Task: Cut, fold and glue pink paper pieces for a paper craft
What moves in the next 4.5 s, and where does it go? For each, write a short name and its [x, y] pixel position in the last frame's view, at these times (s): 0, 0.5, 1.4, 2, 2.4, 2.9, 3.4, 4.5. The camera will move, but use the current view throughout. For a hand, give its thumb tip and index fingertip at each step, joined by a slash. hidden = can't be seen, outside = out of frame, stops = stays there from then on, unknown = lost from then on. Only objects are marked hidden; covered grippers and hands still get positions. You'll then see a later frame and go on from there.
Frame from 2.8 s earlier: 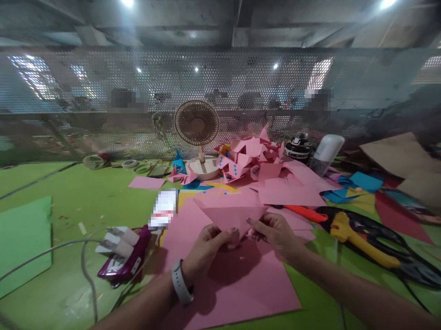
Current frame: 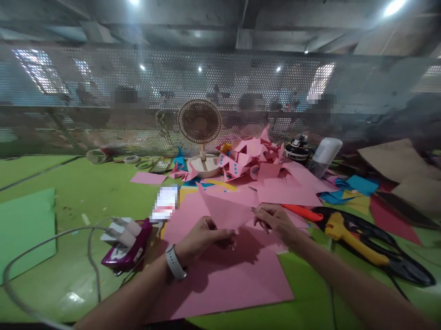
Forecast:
folded pink paper piece: [226, 210] [224, 205] [233, 210] [222, 203] [216, 198] stops
black-handled scissors: [272, 203] [272, 203] [272, 203] [272, 203] [268, 201] [267, 200] [265, 200] [261, 203]
left hand: [235, 233]/[235, 238] [216, 211]/[222, 215] [230, 224]/[235, 230] [222, 214]/[225, 219] [217, 209]/[219, 210] [214, 206]/[217, 207] stops
right hand: [254, 210]/[255, 225] [253, 219]/[255, 232] [243, 225]/[256, 232] [276, 206]/[277, 207] [279, 207]/[277, 205] [278, 205]/[278, 205] [273, 209]/[271, 208] [280, 202]/[280, 197]

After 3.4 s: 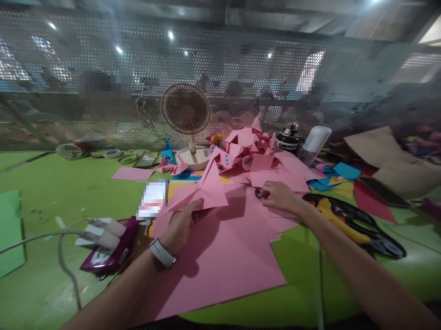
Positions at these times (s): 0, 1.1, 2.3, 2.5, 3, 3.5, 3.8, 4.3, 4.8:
folded pink paper piece: [203, 191] [205, 191] [206, 190] [206, 191] [204, 194] [204, 196] [199, 198] [197, 198] [196, 196]
black-handled scissors: [257, 191] [253, 194] [248, 202] [248, 202] [245, 207] [244, 210] [243, 204] [231, 211] [232, 219]
left hand: [204, 199]/[208, 202] [204, 201]/[207, 203] [205, 200]/[206, 203] [205, 201]/[208, 204] [205, 201]/[206, 208] [201, 207]/[204, 210] [208, 209]/[210, 211] [209, 209]/[210, 212] unknown
right hand: [264, 199]/[263, 198] [272, 192]/[271, 187] [254, 205]/[262, 205] [252, 208]/[262, 208] [253, 213]/[260, 212] [257, 219]/[263, 218] [252, 216]/[252, 214] [240, 226]/[244, 221] [237, 229]/[248, 227]

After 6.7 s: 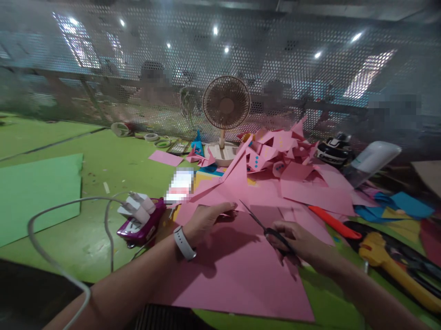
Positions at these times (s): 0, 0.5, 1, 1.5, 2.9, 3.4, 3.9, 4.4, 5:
folded pink paper piece: [225, 186] [226, 186] [226, 187] [228, 189] [232, 195] [233, 197] [234, 198] [234, 198] [228, 191]
black-handled scissors: [266, 230] [266, 229] [267, 229] [267, 229] [264, 228] [264, 227] [264, 227] [265, 227] [284, 222]
left hand: [235, 204]/[236, 209] [235, 204]/[236, 208] [234, 204]/[236, 207] [239, 207]/[239, 212] [245, 214]/[245, 222] [250, 218]/[249, 229] [252, 221]/[250, 235] [252, 222]/[250, 235] [230, 202]/[232, 208]
right hand: [264, 238]/[273, 246] [263, 238]/[276, 244] [263, 238]/[277, 243] [264, 238]/[274, 243] [261, 231]/[268, 241] [258, 234]/[267, 242] [258, 234]/[269, 240] [258, 236]/[267, 240] [284, 231]/[290, 233]

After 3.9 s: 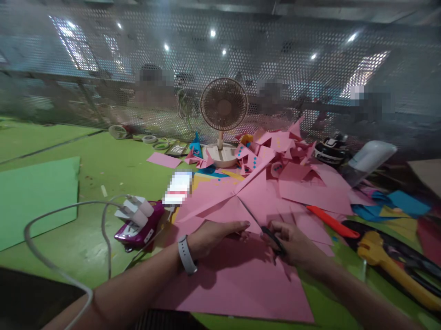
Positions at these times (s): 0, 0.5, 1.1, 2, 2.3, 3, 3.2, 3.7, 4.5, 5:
folded pink paper piece: [232, 200] [232, 200] [226, 192] [243, 213] [245, 218] [248, 223] [247, 225] stops
black-handled scissors: [263, 228] [263, 228] [282, 223] [299, 218] stops
left hand: [251, 223]/[248, 237] [250, 224]/[249, 237] [228, 203]/[230, 210] [241, 214]/[239, 227] [261, 241]/[251, 251] [238, 223]/[241, 224] [238, 220]/[238, 223] [238, 217]/[238, 223] [235, 224]/[243, 224] [236, 232]/[244, 228]
right hand: [256, 236]/[267, 242] [256, 238]/[265, 241] [282, 232]/[288, 234] [269, 228]/[255, 225] [269, 236]/[259, 234] [261, 228]/[258, 221] [261, 227]/[256, 230] [259, 231]/[253, 231] [260, 229]/[253, 223] [258, 229]/[253, 223]

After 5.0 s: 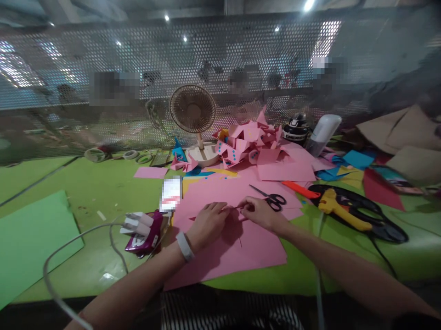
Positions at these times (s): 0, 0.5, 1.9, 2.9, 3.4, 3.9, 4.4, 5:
left hand: [226, 219]/[232, 214] [233, 233]/[237, 226] [246, 242]/[241, 224] [247, 244]/[238, 226] [247, 244]/[237, 228] [247, 245]/[237, 228] [239, 221]/[230, 223] [241, 225]/[229, 233]
right hand: [243, 212]/[239, 209] [244, 212]/[239, 209] [244, 213]/[240, 210] [244, 221]/[249, 226] [247, 223]/[256, 225] [249, 219]/[258, 222] [245, 225]/[256, 225] [243, 224]/[256, 222]

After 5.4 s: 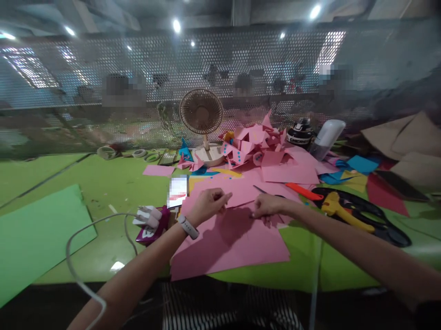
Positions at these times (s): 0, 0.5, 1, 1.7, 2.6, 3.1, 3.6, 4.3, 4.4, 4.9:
left hand: [231, 198]/[228, 207] [229, 215]/[236, 208] [228, 214]/[236, 207] [227, 212]/[235, 205] [226, 212]/[236, 205] [230, 226]/[232, 224] [228, 225]/[234, 218] [226, 226]/[236, 216] [227, 227]/[235, 217] [246, 250]/[241, 216]
right hand: [249, 220]/[260, 218] [249, 230]/[264, 231] [252, 235]/[259, 235] [239, 216]/[239, 221] [236, 230]/[232, 218] [238, 229]/[236, 212] [248, 215]/[244, 214] [252, 218]/[241, 217] stops

